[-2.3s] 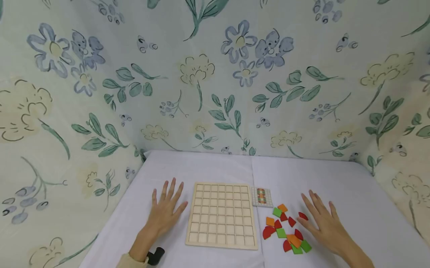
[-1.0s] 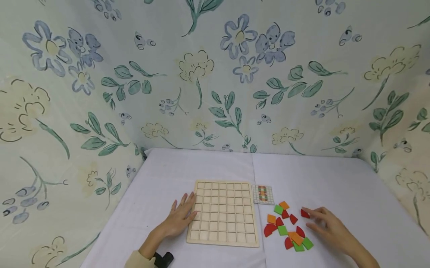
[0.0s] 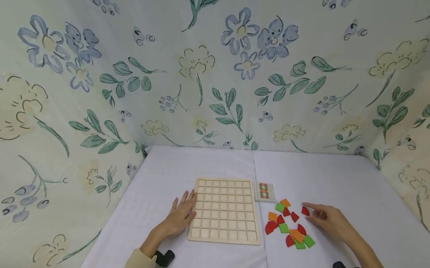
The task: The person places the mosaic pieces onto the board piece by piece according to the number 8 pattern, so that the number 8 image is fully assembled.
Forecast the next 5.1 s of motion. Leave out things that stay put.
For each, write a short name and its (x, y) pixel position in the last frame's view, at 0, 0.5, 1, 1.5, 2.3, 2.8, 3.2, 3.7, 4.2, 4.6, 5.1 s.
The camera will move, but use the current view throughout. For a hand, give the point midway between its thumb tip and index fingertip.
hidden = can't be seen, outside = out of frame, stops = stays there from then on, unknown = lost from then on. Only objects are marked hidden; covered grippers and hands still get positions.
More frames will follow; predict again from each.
red quarter-circle tile: (306, 211) (305, 211) (304, 210) (304, 208) (303, 205) (296, 196) (284, 186) (252, 175) (242, 172) (244, 171) (248, 169)
right hand: (310, 213) (309, 214) (307, 212) (308, 210) (306, 208) (299, 198) (287, 188) (255, 178) (245, 173) (247, 172) (251, 171)

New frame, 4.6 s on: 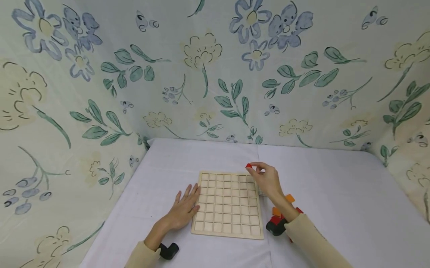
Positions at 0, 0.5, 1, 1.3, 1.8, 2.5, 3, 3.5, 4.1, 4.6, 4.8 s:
red quarter-circle tile: (249, 166) (253, 164) (249, 166) (242, 170) (234, 174) stops
right hand: (252, 167) (256, 166) (253, 168) (245, 171) (236, 175) stops

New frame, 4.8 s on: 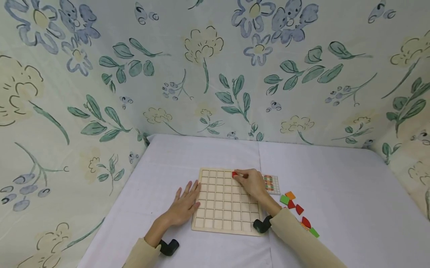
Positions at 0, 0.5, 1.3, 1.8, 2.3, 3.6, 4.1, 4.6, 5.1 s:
orange square tile: (290, 196) (290, 196) (290, 196) (290, 196) (290, 196) (290, 196) (290, 195) (285, 184) (255, 175)
right hand: (238, 174) (245, 172) (276, 176) (293, 184) (299, 191) (295, 196) (295, 195) (290, 185) (260, 176)

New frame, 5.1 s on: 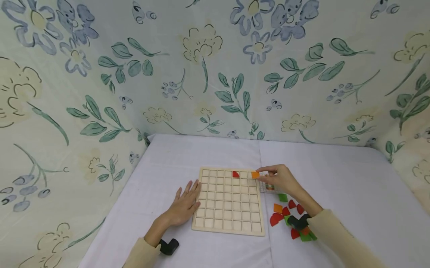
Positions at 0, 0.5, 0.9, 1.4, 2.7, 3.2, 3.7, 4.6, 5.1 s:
orange square tile: (255, 175) (237, 171) (229, 172) stops
right hand: (261, 176) (242, 172) (233, 172) (232, 174) (255, 166) (286, 180) (297, 196) (295, 205) (295, 206)

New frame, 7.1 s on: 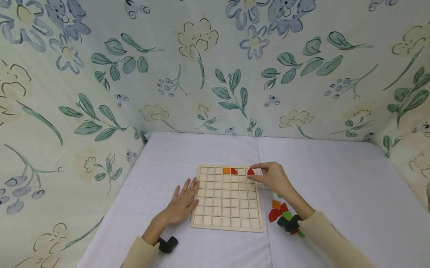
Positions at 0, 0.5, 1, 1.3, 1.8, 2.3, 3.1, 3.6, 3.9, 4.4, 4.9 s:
red quarter-circle tile: (251, 172) (224, 168) (218, 169) stops
right hand: (253, 174) (225, 169) (220, 170) (220, 171) (219, 171) (219, 170) (221, 170) (222, 169) (228, 164) (257, 164) (284, 177)

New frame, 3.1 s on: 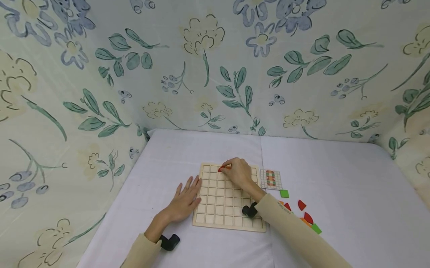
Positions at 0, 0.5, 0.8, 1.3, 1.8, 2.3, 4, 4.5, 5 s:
green square tile: (284, 194) (284, 194) (284, 194) (284, 194) (284, 194) (284, 194) (286, 193) (286, 193) (276, 186)
right hand: (224, 169) (225, 168) (231, 164) (261, 163) (288, 178) (296, 194) (291, 197) (291, 197) (281, 189)

